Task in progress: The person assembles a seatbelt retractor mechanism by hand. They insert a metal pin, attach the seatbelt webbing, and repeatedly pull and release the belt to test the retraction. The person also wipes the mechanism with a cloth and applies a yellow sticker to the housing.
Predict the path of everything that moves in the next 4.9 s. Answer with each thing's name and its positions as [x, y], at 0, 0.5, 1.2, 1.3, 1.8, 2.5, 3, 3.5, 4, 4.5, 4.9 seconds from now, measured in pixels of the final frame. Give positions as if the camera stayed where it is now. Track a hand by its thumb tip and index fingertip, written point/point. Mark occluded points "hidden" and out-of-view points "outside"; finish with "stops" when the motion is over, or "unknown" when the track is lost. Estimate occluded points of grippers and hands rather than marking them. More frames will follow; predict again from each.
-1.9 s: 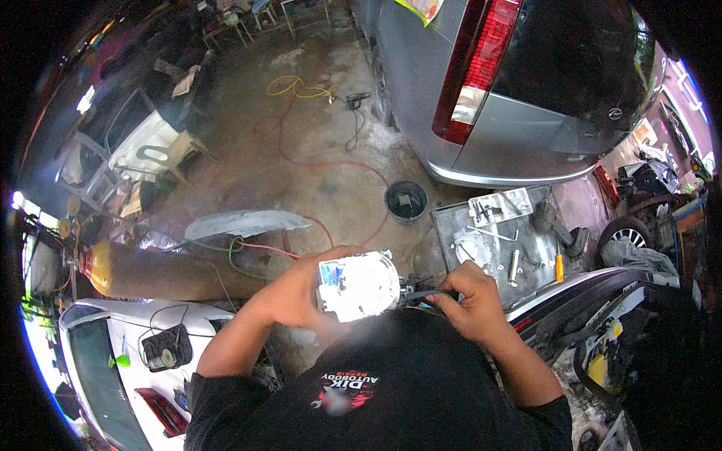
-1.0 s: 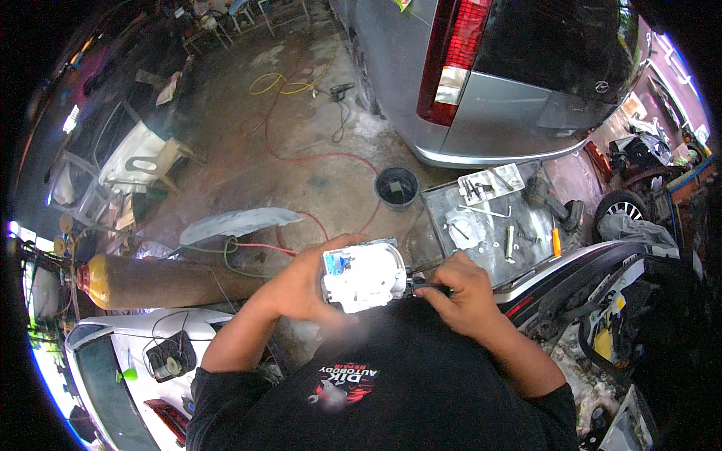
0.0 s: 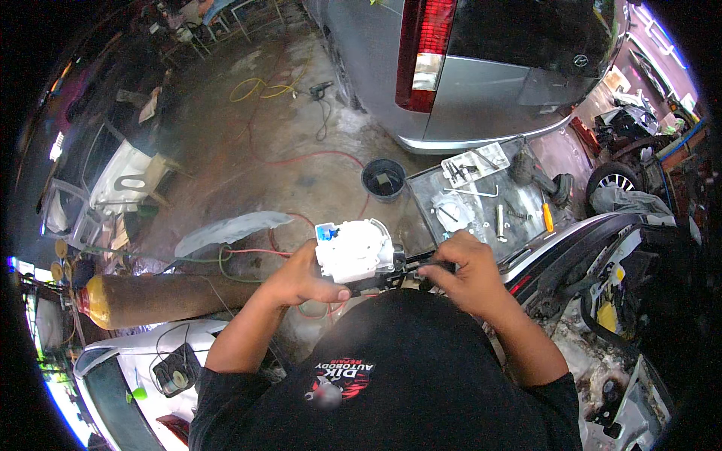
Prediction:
seatbelt retractor with black webbing: [357, 255] [357, 249] [375, 243] [370, 246] [380, 305] [362, 286] [372, 307] [368, 303] [358, 292] [357, 290] [346, 289]
left hand: [347, 298]/[360, 241] [345, 290]/[363, 230] [363, 269]/[381, 227] [358, 286]/[374, 233] [339, 344]/[394, 249] [323, 334]/[383, 226] [359, 298]/[416, 271] [373, 279]/[418, 278] [367, 281]/[413, 269] [366, 288]/[409, 269] [359, 280]/[400, 266]
right hand: [425, 272]/[442, 266] [439, 270]/[455, 266] [423, 266]/[435, 263] [433, 270]/[442, 264] [466, 333]/[470, 322] [562, 284]/[565, 263] [566, 245]/[574, 208] [523, 267]/[533, 247] [536, 238]/[547, 220] [546, 228]/[545, 200] [552, 206]/[576, 192]

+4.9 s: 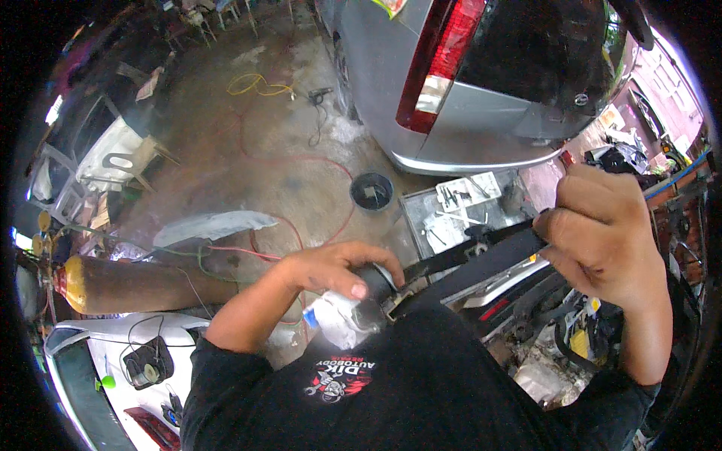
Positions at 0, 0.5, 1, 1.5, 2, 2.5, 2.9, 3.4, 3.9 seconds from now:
seatbelt retractor with black webbing: [354, 307] [350, 311] [350, 314] [342, 309] [346, 309] [334, 309] [340, 309] [340, 305] [340, 302]
left hand: [364, 298]/[397, 286] [369, 299]/[405, 280] [366, 293]/[401, 284] [358, 289]/[390, 278] [360, 296]/[392, 285] [340, 289]/[372, 282] [352, 294]/[382, 289] [351, 287]/[383, 287] [346, 279]/[381, 284]
right hand: [552, 247]/[576, 239] [491, 289]/[494, 275] [462, 298]/[463, 285] [471, 284]/[473, 271] [440, 284]/[440, 272] [483, 225]/[502, 212] [455, 244]/[468, 227] [466, 237]/[483, 220] [434, 257]/[442, 242]

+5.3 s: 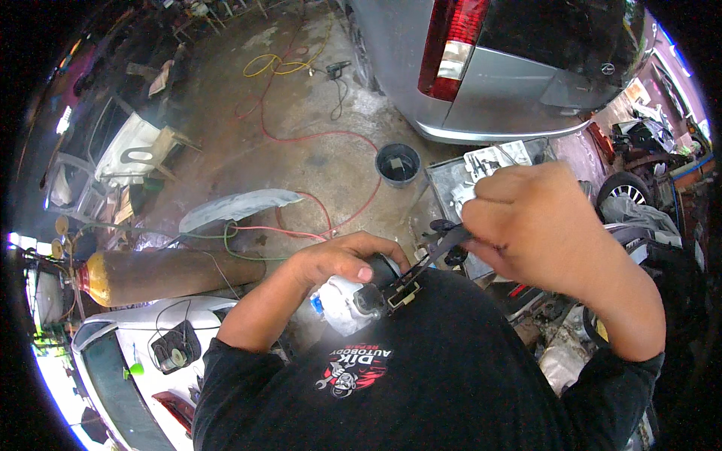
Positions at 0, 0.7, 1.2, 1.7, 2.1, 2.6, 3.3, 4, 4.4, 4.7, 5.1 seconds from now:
seatbelt retractor with black webbing: [357, 298] [361, 292] [363, 295] [362, 293] [361, 290] [362, 286] [367, 294] [378, 287] [376, 287] [374, 287] [369, 287]
left hand: [368, 279]/[404, 274] [378, 271]/[409, 270] [379, 275]/[412, 272] [372, 266]/[407, 262] [372, 267]/[406, 265] [373, 265]/[403, 267] [387, 271]/[409, 272] [360, 322]/[411, 251] [365, 317]/[412, 251] [362, 314]/[413, 250] [358, 313]/[399, 220]
right hand: [482, 247]/[494, 229] [459, 257]/[473, 244] [491, 238]/[506, 222] [442, 269]/[445, 261] [460, 253]/[463, 244] [454, 262]/[458, 250] [469, 265]/[478, 260] [455, 284]/[476, 274] [452, 284]/[477, 272] [460, 274]/[487, 264] [527, 210]/[563, 210]

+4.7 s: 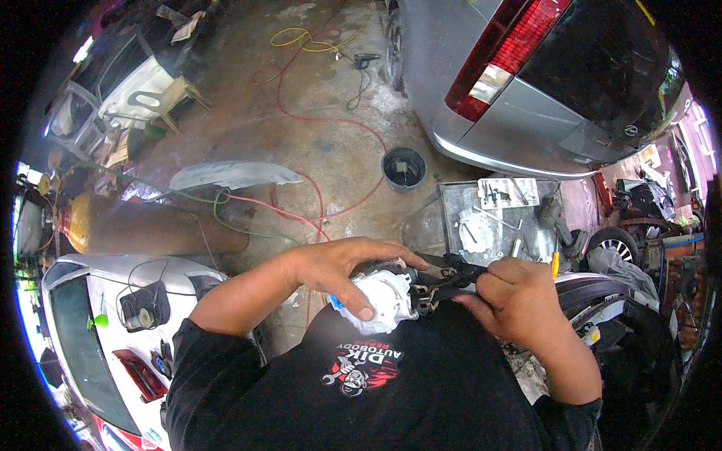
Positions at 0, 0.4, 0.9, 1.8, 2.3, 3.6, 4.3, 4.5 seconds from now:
seatbelt retractor with black webbing: [379, 298] [374, 297] [377, 302] [372, 303] [374, 308] [454, 319] [460, 318] [463, 315]
left hand: [366, 325]/[421, 267] [361, 323]/[414, 235] [364, 331]/[420, 247] [358, 324]/[415, 257] [363, 330]/[413, 267] [466, 334]/[469, 287] [477, 326]/[468, 286] [480, 320]/[468, 285]
right hand: [464, 301]/[492, 298] [539, 255]/[571, 264] [521, 279]/[553, 280] [531, 260]/[560, 262] [494, 301]/[525, 299] [504, 274]/[504, 264] [482, 232]/[484, 229] [486, 234]/[492, 227]

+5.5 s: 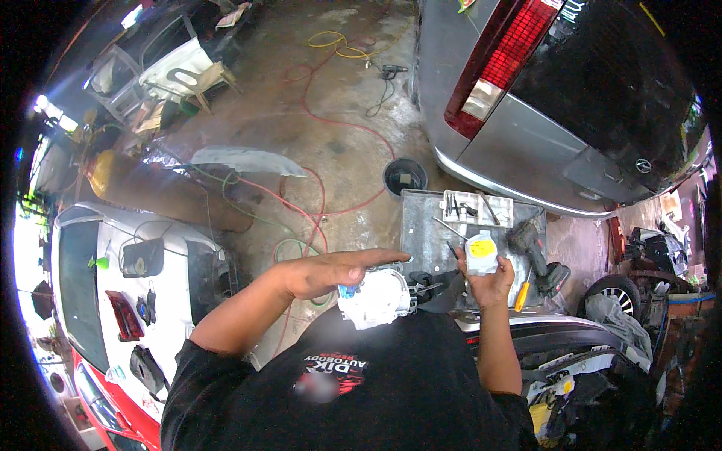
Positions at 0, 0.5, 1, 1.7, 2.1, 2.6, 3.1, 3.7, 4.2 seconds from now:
seatbelt retractor with black webbing: [376, 298] [375, 286] [389, 278] [390, 286] [395, 282] [388, 289] [384, 293] [373, 275] [374, 287]
white plastic cover with yellow sticker: [482, 254] [507, 253] [438, 266] [414, 295] [454, 268] [390, 286] [385, 287] [379, 268] [377, 306]
left hand: [358, 281]/[402, 257] [359, 320]/[398, 259] [378, 302]/[413, 256] [389, 300]/[410, 262] [371, 264]/[413, 252] [399, 277]/[417, 260] [381, 290]/[400, 271] [363, 262]/[375, 254] [355, 340]/[375, 261]
right hand: [501, 257]/[480, 240] [531, 264]/[519, 230] [463, 297]/[471, 229] [426, 328]/[418, 264] [433, 308]/[473, 233] [384, 322]/[406, 246] [403, 295]/[407, 270] [380, 276]/[400, 268] [388, 332]/[408, 280]

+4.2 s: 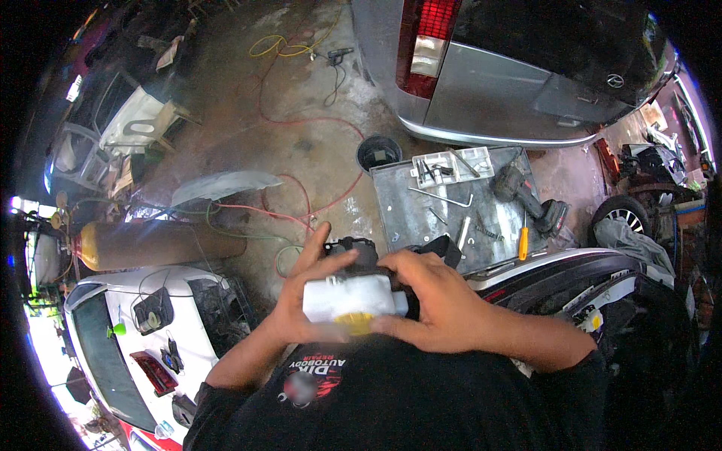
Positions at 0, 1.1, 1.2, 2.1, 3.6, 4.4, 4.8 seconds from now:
seatbelt retractor with black webbing: [352, 282] [368, 288] [367, 290] [396, 284] [416, 256] [416, 261] [412, 245]
white plastic cover with yellow sticker: [352, 303] [370, 323] [370, 326] [407, 313] [438, 262] [430, 273] [432, 281]
left hand: [349, 339]/[348, 254] [361, 353]/[372, 279] [363, 357]/[360, 288] [387, 349]/[360, 298] [419, 302]/[395, 261] [402, 298]/[392, 276] [405, 324]/[360, 205]
right hand: [376, 325]/[384, 265] [387, 353]/[403, 295] [386, 350]/[404, 294] [430, 332]/[432, 270] [441, 300]/[451, 207] [415, 308]/[428, 237] [407, 316]/[447, 228]

